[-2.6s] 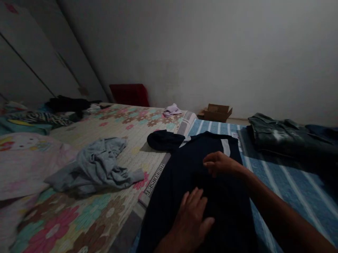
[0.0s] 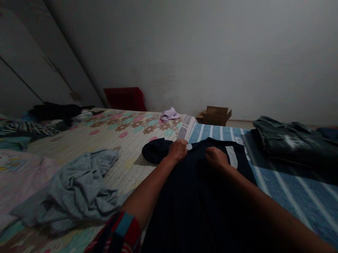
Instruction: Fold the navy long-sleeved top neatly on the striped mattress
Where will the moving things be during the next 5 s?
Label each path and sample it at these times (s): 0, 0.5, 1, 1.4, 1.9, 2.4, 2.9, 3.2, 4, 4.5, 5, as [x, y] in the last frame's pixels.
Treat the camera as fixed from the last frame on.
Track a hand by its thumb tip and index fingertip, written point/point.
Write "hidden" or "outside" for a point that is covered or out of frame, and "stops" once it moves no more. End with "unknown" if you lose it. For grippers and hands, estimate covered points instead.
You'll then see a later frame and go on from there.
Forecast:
navy long-sleeved top: [200, 190] [201, 181] [201, 179] [201, 179] [201, 178] [203, 178] [201, 181] [203, 184] [207, 200] [207, 207] [208, 213]
right hand: [208, 154]/[207, 156] [198, 154]/[197, 153] [198, 153]/[198, 154] [198, 153]/[198, 154] [198, 153]/[198, 154] [198, 153]/[198, 153] [197, 154]/[196, 148] [196, 155]/[196, 149] [190, 167]/[192, 160] [182, 185]/[187, 169] [178, 195]/[184, 176]

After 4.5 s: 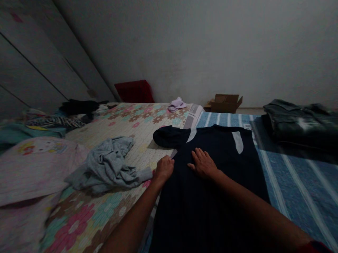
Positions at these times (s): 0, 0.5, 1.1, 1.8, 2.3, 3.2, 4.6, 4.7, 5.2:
navy long-sleeved top: [210, 183] [211, 187] [210, 178] [211, 171] [213, 168] [213, 163] [212, 174] stops
left hand: [172, 160]/[173, 164] [174, 173]/[172, 177] [170, 170]/[170, 166] [182, 151]/[178, 150] [189, 144]/[190, 143] [209, 139]/[206, 134] [214, 134]/[208, 129] stops
right hand: [188, 164]/[193, 152] [185, 171]/[190, 157] [181, 178]/[185, 161] unknown

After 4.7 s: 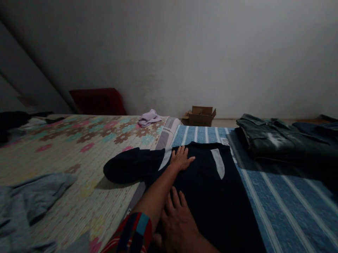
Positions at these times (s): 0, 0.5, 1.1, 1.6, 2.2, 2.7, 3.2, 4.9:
navy long-sleeved top: [196, 193] [196, 193] [196, 193] [196, 193] [196, 193] [196, 193] outside outside
left hand: [194, 156]/[188, 149] [195, 156]/[187, 148] [192, 160]/[185, 151] [194, 175]/[187, 163] [190, 197]/[183, 179] [185, 204]/[179, 186] [186, 212]/[178, 191] outside/[172, 222]
right hand: [151, 234]/[153, 201] [149, 237]/[153, 201] [149, 239]/[157, 202] [150, 251]/[158, 210] outside outside outside unknown

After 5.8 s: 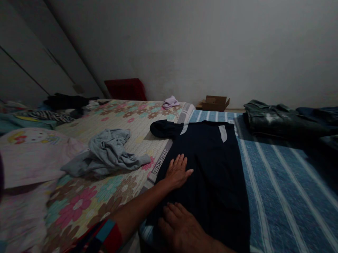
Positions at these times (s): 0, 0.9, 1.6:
navy long-sleeved top: [203, 172] [203, 172] [195, 153]
left hand: [193, 169]/[187, 159] [189, 177]/[182, 163] unknown
right hand: [158, 246]/[159, 221] [195, 155]/[193, 155] [190, 130]/[191, 127]

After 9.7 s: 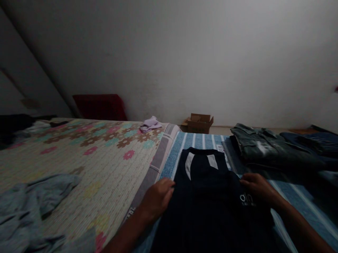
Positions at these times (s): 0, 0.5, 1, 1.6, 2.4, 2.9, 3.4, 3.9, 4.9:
navy long-sleeved top: [205, 205] [208, 198] [209, 198] [204, 196] [204, 197] [200, 197] [199, 193] [198, 192] [201, 207]
left hand: [172, 190]/[178, 189] [198, 171]/[193, 161] unknown
right hand: [240, 181]/[244, 188] [248, 181]/[251, 191] [252, 184]/[254, 190] [199, 166]/[202, 165] [206, 164]/[209, 169] [206, 164]/[209, 168] [199, 167]/[200, 172] [204, 165]/[204, 169] [208, 165]/[209, 166]

